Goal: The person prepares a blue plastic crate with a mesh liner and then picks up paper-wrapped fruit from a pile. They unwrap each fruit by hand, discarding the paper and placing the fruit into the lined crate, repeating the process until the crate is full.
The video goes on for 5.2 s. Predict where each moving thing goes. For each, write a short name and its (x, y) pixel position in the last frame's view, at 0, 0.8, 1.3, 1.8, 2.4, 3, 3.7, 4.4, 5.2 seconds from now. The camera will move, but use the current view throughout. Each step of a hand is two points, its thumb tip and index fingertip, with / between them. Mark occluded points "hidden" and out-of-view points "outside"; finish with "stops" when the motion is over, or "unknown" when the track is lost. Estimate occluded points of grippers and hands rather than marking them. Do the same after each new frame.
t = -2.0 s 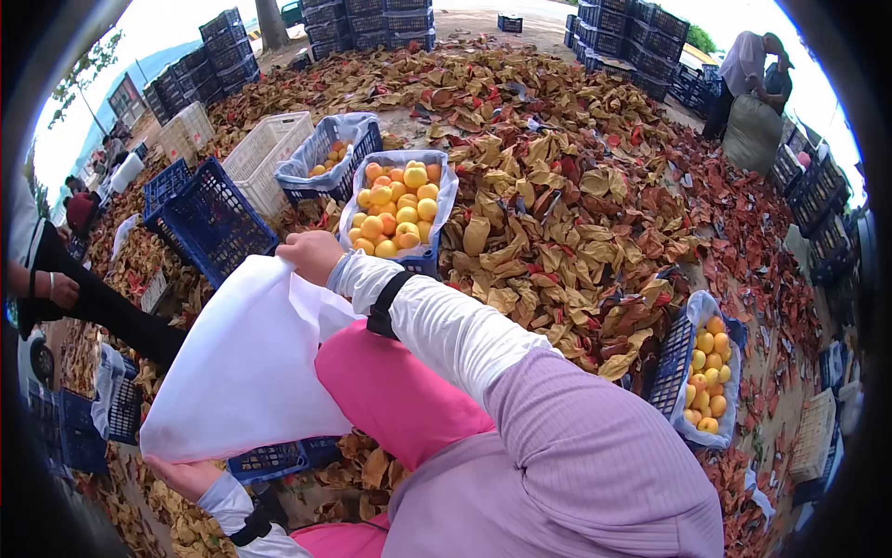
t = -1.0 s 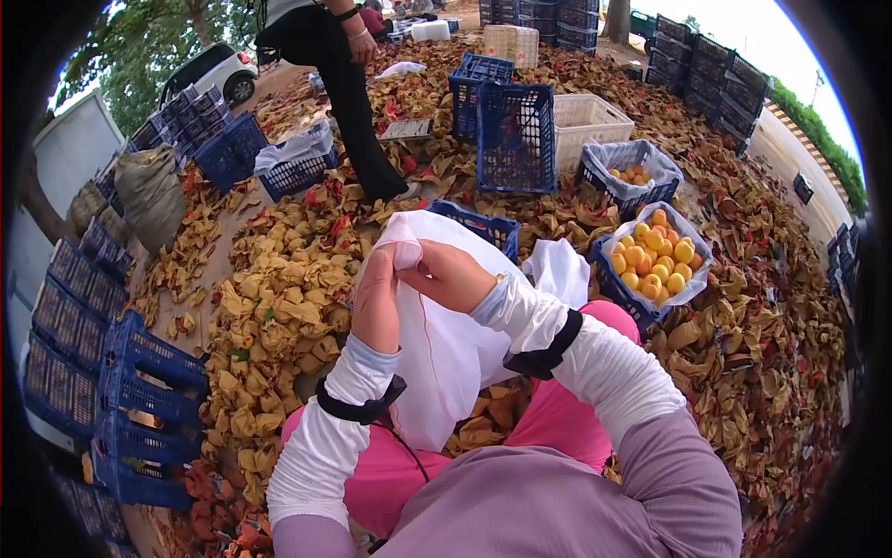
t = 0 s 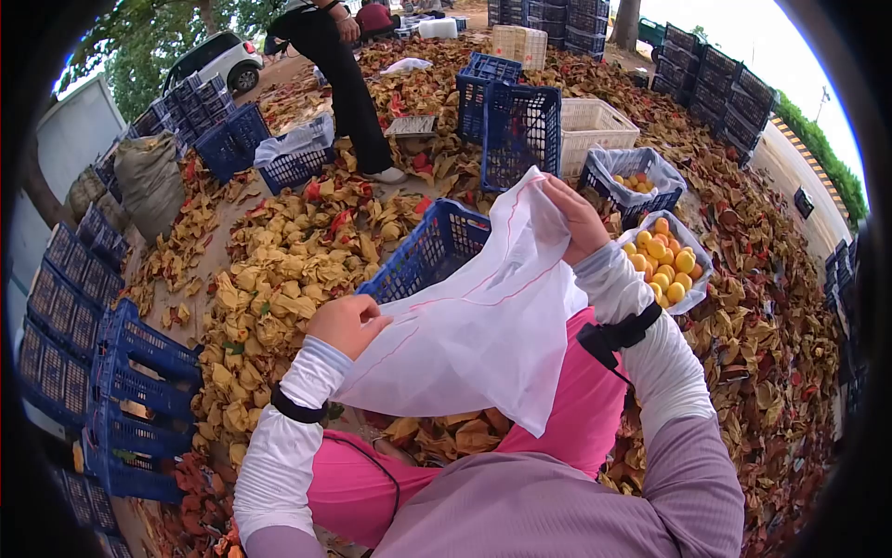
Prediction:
white mesh liner: (474, 328) (441, 327) (472, 302) (461, 288) (414, 240) (430, 268) (425, 286) (416, 275) (421, 283)
left hand: (389, 336)/(373, 304) (361, 288)/(355, 284) (377, 301)/(377, 297) (386, 302)/(377, 296) (330, 264)/(325, 260) (408, 277)/(407, 265) (370, 292)/(360, 307) (367, 311)/(367, 282) (409, 384)/(406, 380)
right hand: (549, 181)/(532, 179) (541, 210)/(538, 208) (532, 174)/(525, 164) (523, 166)/(511, 161) (468, 114)/(456, 106) (442, 188)/(444, 168) (456, 198)/(472, 210) (476, 242)/(470, 225) (451, 333)/(452, 329)

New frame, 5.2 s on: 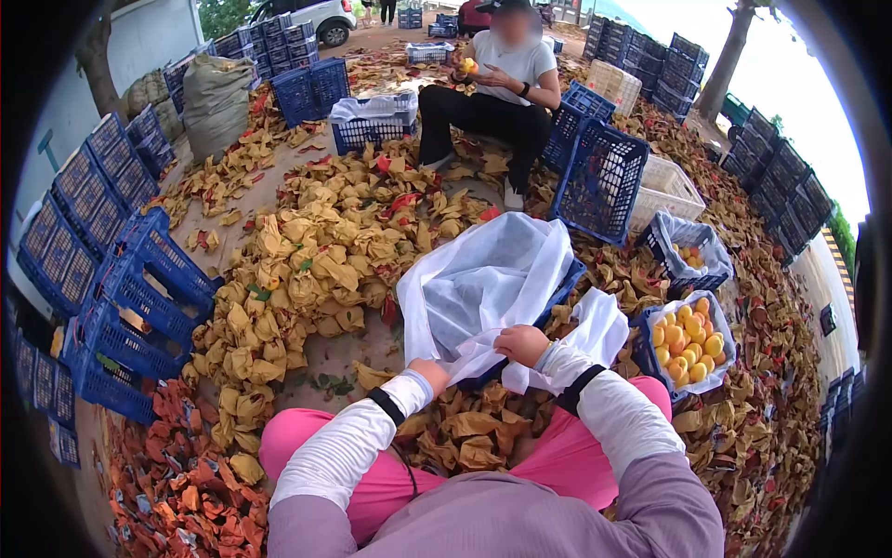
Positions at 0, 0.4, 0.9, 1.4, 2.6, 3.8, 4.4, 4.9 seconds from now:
white mesh liner: (484, 293) (483, 300) (479, 303) (491, 298) (493, 311) (504, 305) (493, 302) (504, 300)
left hand: (439, 387)/(436, 383) (445, 389)/(443, 384) (415, 338)/(410, 331) (430, 319)/(415, 294) (400, 333)/(398, 337) (433, 279)/(424, 270) stops
right hand: (499, 351)/(500, 347) (510, 368)/(508, 362) (531, 324)/(538, 323) (568, 310)/(570, 315) (580, 252)/(591, 260) (570, 252)/(571, 243) (529, 285)/(522, 276) (455, 315)/(450, 299)

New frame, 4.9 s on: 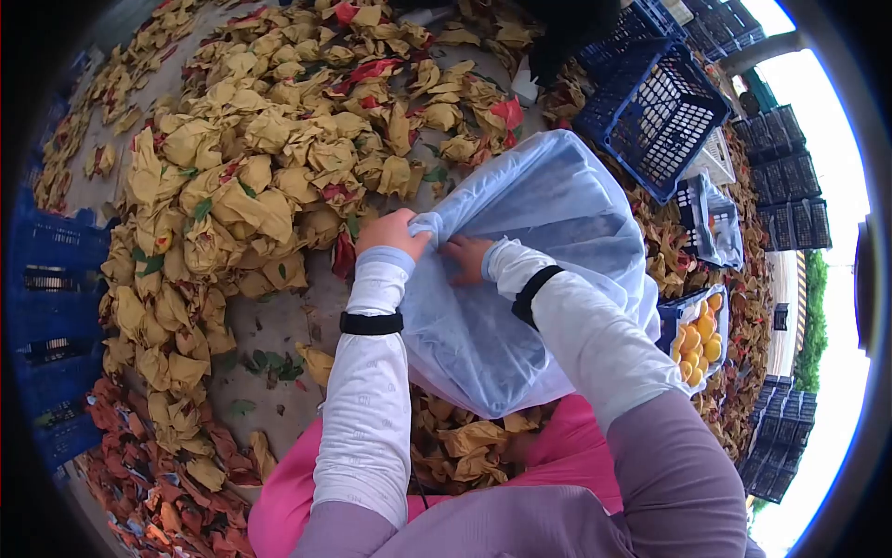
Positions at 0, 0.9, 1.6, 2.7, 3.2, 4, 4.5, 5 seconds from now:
white mesh liner: (527, 265) (509, 222) (514, 185) stops
blue plastic crate: (523, 272) (510, 232) (513, 207) stops
left hand: (428, 235)/(411, 221) (399, 227)/(387, 213) (359, 326)/(334, 316) unknown
right hand: (452, 279)/(443, 247) (511, 349)/(498, 330) (515, 295)/(517, 263) unknown

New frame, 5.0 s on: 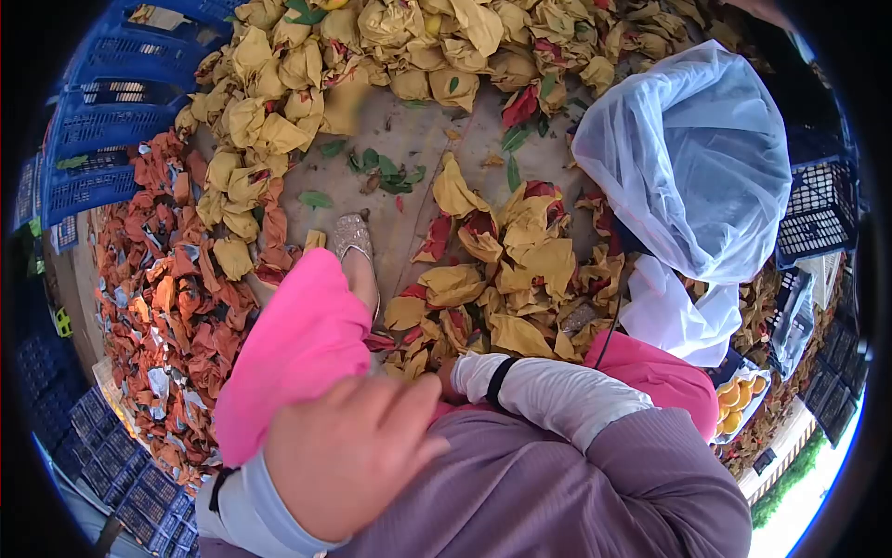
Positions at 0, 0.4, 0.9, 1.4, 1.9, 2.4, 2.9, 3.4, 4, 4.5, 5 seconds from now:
yellow peach: hidden hidden hidden (220, 263) (220, 263) (234, 257) (291, 266) (180, 286) hidden outside outside
tan and red paper wrapper: hidden hidden hidden (220, 263) (220, 263) (234, 257) (291, 266) (178, 292) hidden outside outside
left hand: (433, 439)/(425, 387) (473, 334)/(474, 298) (427, 357)/(437, 327) (246, 470)/(230, 453) (233, 263)/(220, 240) (259, 262)/(235, 240) (307, 263)/(294, 243) (169, 264)/(191, 260) unknown
right hand: (447, 398)/(443, 391) (445, 395)/(442, 392) (410, 365)/(395, 358) (496, 303)/(515, 279) (697, 371)/(702, 344) unknown

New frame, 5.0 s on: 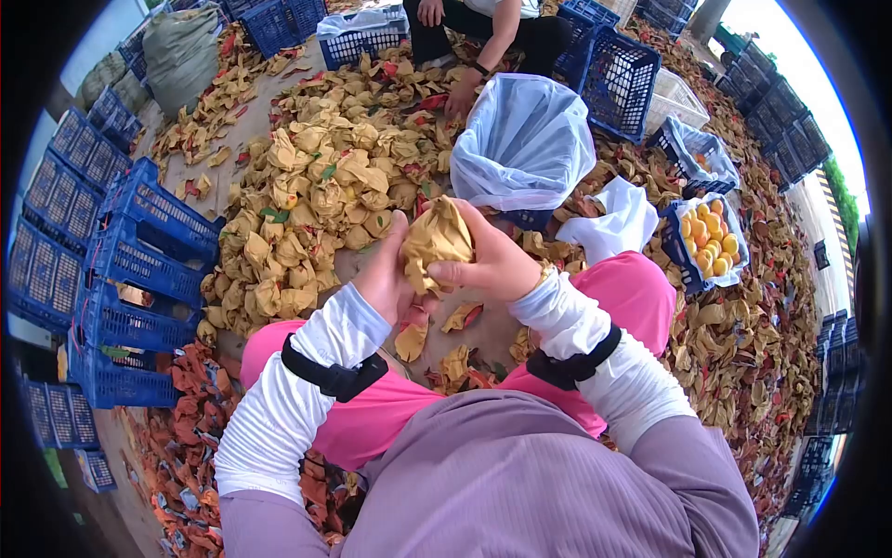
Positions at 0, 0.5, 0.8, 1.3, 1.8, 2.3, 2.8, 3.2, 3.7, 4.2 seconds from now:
yellow peach: (438, 244) (448, 203) (442, 209) (441, 213) (433, 242) (440, 229) (394, 224) (417, 215) (498, 137) hidden
tan and red paper wrapper: (436, 247) (446, 218) (443, 232) (440, 231) (431, 265) (455, 250) (439, 296) (476, 297) stops
left hand: (402, 214)/(448, 246) (441, 234)/(425, 190) (429, 214)/(425, 188) (419, 207)/(410, 215) (423, 217)/(423, 226) (424, 218)/(415, 198) (379, 204)/(403, 209) (390, 198)/(418, 210) (245, 261)/(256, 263) (265, 258)/(243, 257)
right hand: (437, 273)/(432, 205) (480, 186)/(446, 187) (470, 197)/(439, 202) (439, 219)/(452, 214) (435, 234)/(430, 228) (462, 214)/(441, 220) (452, 256)/(452, 246) (412, 233)/(416, 184) (494, 124)/(497, 139) (503, 164)/(508, 153)

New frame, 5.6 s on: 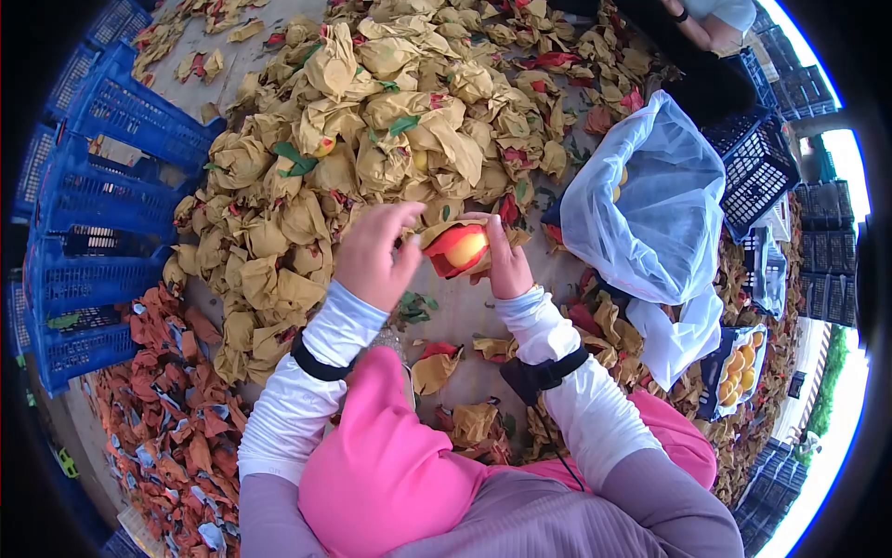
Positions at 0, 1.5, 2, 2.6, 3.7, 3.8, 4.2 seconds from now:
orange-yellow peach: (464, 247) (523, 291) (753, 366) (689, 377) (667, 338) (662, 347) (645, 365)
left hand: (422, 247)/(416, 209) (504, 268)/(523, 262) (664, 434)/(646, 388) (654, 502)/(655, 471) (681, 323)/(672, 322) (675, 332)/(665, 330) (660, 352)/(651, 343)
right hand: (495, 216)/(467, 221) (524, 337)/(551, 271) (752, 379)/(758, 359) (712, 381)/(695, 369) (715, 284)/(707, 281) (701, 289)/(694, 288) (687, 310)/(681, 308)

